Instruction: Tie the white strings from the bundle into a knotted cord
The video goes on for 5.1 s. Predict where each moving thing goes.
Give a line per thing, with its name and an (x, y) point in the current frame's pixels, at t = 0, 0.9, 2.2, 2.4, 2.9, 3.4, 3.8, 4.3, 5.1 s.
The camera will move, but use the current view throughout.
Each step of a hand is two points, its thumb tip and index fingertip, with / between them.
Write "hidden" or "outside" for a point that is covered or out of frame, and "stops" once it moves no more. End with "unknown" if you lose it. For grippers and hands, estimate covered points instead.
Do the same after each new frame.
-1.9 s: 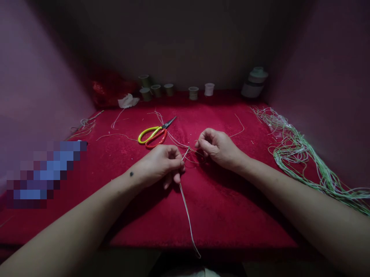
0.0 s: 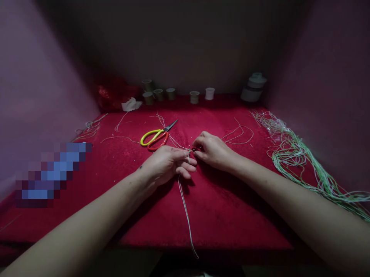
left hand: (190, 154)/(193, 158) (196, 157)/(193, 164) (195, 162)/(192, 172) stops
right hand: (198, 150)/(195, 150) (199, 149)/(196, 151) (200, 155)/(203, 160) (200, 156)/(202, 159) (200, 156)/(202, 160) (200, 156)/(202, 159) (200, 156)/(201, 159) (201, 158)/(202, 161) (201, 159)/(202, 162)

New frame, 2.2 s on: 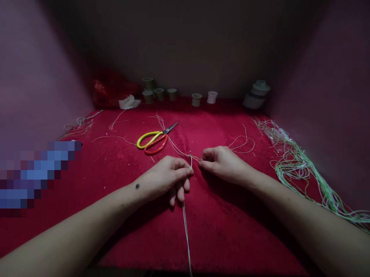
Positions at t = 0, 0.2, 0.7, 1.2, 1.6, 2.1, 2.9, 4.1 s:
white strings forming a knotted cord: (191, 158) (191, 157) (191, 157) (191, 158) (191, 158) (191, 157) (191, 158) (195, 164)
left hand: (196, 171)/(193, 181) (196, 171)/(191, 182) (196, 171)/(191, 184) (196, 171)/(192, 183) (196, 171)/(191, 184) (196, 172)/(192, 182) (196, 171)/(191, 183) (199, 174)/(210, 168)
right hand: (201, 163)/(204, 168) (201, 163)/(203, 167) (201, 163)/(203, 167) (201, 164)/(203, 167) (201, 164)/(202, 167) (202, 165)/(203, 169) (202, 167)/(203, 170) (198, 160)/(199, 161)

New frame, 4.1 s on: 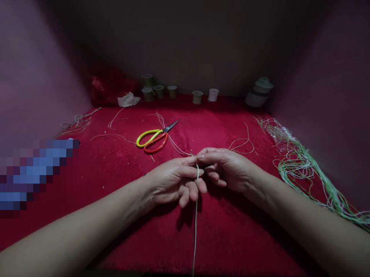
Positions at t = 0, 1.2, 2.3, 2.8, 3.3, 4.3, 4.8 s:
left hand: (201, 174)/(211, 168) (188, 161)/(189, 161) (191, 157)/(188, 157) (191, 171)/(187, 174) stops
right hand: (200, 159)/(200, 160) (208, 158)/(198, 155) (202, 158)/(201, 158) (229, 137)/(229, 135) (250, 124)/(253, 122) (207, 151)/(202, 151) (205, 149)/(205, 152)

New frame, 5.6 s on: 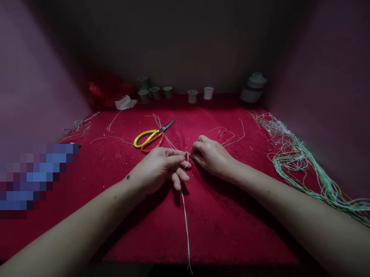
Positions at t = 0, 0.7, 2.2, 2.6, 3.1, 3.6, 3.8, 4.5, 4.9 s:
left hand: (187, 158)/(190, 159) (194, 165)/(192, 173) (193, 168)/(191, 175) (194, 166)/(192, 172) (193, 167)/(193, 171) (189, 168)/(189, 167) (185, 165)/(187, 167) (198, 174)/(203, 156) (188, 194)/(188, 202)
right hand: (194, 153)/(196, 157) (194, 155)/(192, 157) (189, 153)/(189, 155) (189, 152)/(190, 155) (196, 156)/(200, 162) (197, 160)/(202, 165) (197, 160)/(201, 165) (200, 150)/(199, 153) (201, 150)/(201, 151)

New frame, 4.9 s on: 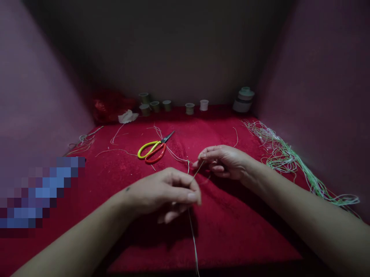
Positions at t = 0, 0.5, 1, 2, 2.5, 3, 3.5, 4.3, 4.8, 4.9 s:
left hand: (193, 197)/(194, 205) (171, 166)/(168, 173) (177, 170)/(174, 179) (190, 165)/(187, 168) (193, 180)/(188, 188) (196, 184)/(199, 194) (196, 186)/(198, 198) (197, 171)/(195, 180) (195, 173)/(194, 178) (196, 173)/(194, 178)
right hand: (202, 158)/(202, 159) (202, 161)/(205, 160) (206, 164)/(196, 167) (193, 169)/(190, 168) (198, 160)/(197, 164) (220, 134)/(221, 134) (238, 128)/(241, 126) (195, 162)/(194, 164) stops

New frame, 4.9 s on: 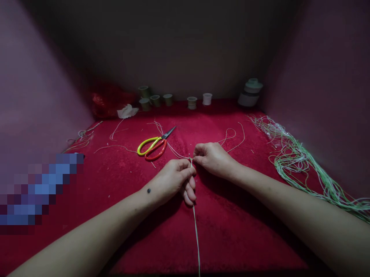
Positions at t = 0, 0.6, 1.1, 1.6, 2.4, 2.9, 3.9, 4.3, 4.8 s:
left hand: (198, 172)/(196, 176) (198, 171)/(197, 176) (194, 177)/(201, 171) (198, 185)/(195, 190) (182, 158)/(182, 164) (187, 160)/(190, 155) (205, 184)/(202, 195) (206, 186)/(202, 195) (193, 169)/(199, 171)
right hand: (197, 158)/(196, 160) (198, 159)/(196, 160) (199, 161)/(201, 165) (199, 160)/(202, 161) (200, 157)/(200, 158) (195, 162)/(191, 159) (229, 128)/(230, 130) (254, 114)/(253, 113) (203, 158)/(197, 157)

